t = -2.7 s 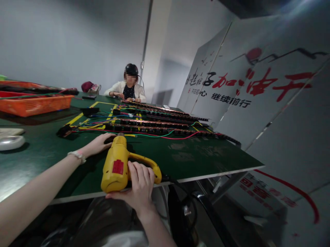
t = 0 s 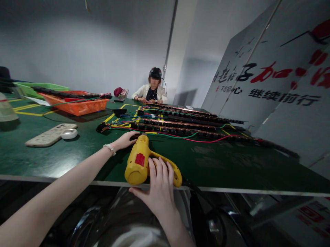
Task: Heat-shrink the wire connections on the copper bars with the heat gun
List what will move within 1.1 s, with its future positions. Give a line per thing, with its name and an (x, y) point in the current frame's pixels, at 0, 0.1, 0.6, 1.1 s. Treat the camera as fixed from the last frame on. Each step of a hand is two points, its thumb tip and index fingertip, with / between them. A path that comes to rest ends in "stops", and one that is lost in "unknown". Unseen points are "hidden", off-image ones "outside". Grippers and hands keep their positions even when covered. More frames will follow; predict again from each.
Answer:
right hand: (129, 189)/(149, 160) (129, 189)/(150, 159) (129, 187)/(150, 164) (138, 178)/(153, 162)

